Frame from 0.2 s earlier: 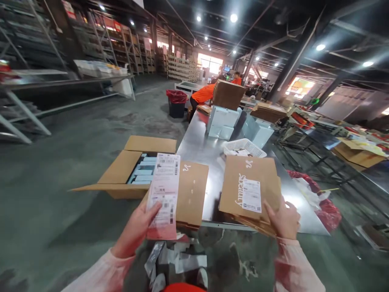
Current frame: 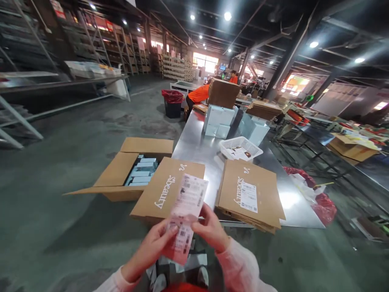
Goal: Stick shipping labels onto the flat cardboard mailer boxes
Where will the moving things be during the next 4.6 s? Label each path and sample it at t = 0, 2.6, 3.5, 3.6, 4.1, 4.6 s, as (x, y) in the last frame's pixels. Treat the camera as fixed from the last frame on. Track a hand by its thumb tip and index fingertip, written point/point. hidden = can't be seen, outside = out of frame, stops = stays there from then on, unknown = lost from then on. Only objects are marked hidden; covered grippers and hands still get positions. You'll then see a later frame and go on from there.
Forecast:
strip of shipping labels: (185, 217) (158, 198) (160, 235) (162, 232) (135, 233) (144, 235)
flat cardboard mailer box: (168, 189) hidden (245, 192) stops
flat cardboard mailer box: hidden (164, 184) (164, 184) (164, 184) (164, 184) (182, 183)
left hand: (177, 223)/(180, 220) (158, 200)/(162, 197) (165, 228)/(168, 221) (160, 237)/(168, 232) (137, 221)/(147, 224) unknown

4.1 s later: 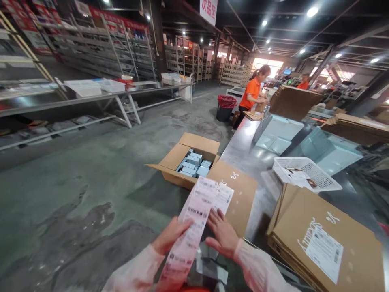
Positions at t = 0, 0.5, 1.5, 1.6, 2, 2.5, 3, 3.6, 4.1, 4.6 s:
strip of shipping labels: (190, 230) (197, 236) (217, 253) (217, 245) (210, 237) (210, 233) (209, 232) (194, 215) (210, 195) (239, 260)
flat cardboard mailer box: (230, 197) (236, 198) (329, 247) (329, 247) (329, 247) (329, 247) (329, 247) (329, 247) (329, 247) hidden
flat cardboard mailer box: hidden hidden (223, 197) (223, 197) (223, 197) (223, 197) (223, 197) (223, 197) (260, 205) (344, 262)
right hand: (208, 230)/(206, 218) (250, 217)/(257, 212) (220, 239)/(218, 235) (220, 236)/(218, 232) (210, 226)/(212, 228) (212, 221)/(217, 223) (226, 192)/(229, 194) (224, 225)/(223, 214) (306, 243)/(304, 235) (239, 261)/(234, 238)

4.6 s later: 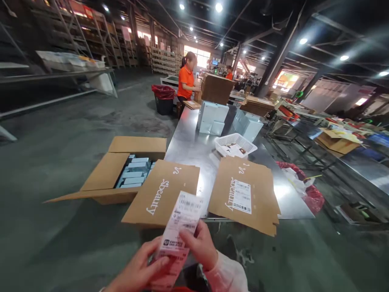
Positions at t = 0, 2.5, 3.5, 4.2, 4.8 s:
strip of shipping labels: (179, 237) (140, 210) (155, 232) (145, 209) (138, 219)
flat cardboard mailer box: (163, 194) hidden (244, 186) (244, 186) hidden
flat cardboard mailer box: hidden (173, 192) (173, 192) (177, 191) (245, 192)
left hand: (170, 254)/(173, 238) (144, 215)/(144, 207) (149, 243)/(153, 240) (147, 187)/(145, 188) (143, 207)/(148, 210)

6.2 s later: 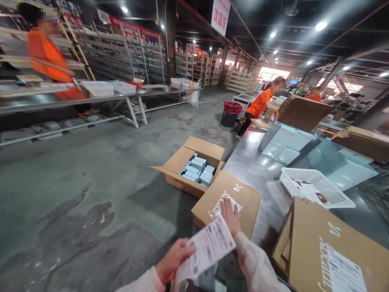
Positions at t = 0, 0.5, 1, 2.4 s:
strip of shipping labels: (207, 247) (211, 199) (218, 217) (174, 261)
flat cardboard mailer box: (229, 206) (229, 211) (341, 272) (326, 251)
left hand: (196, 245)/(200, 253) (211, 197)/(210, 199) (215, 225)/(215, 222) (176, 233)/(182, 249)
right hand: (216, 219)/(219, 205) (242, 234)/(246, 230) outside (204, 238)/(206, 217)

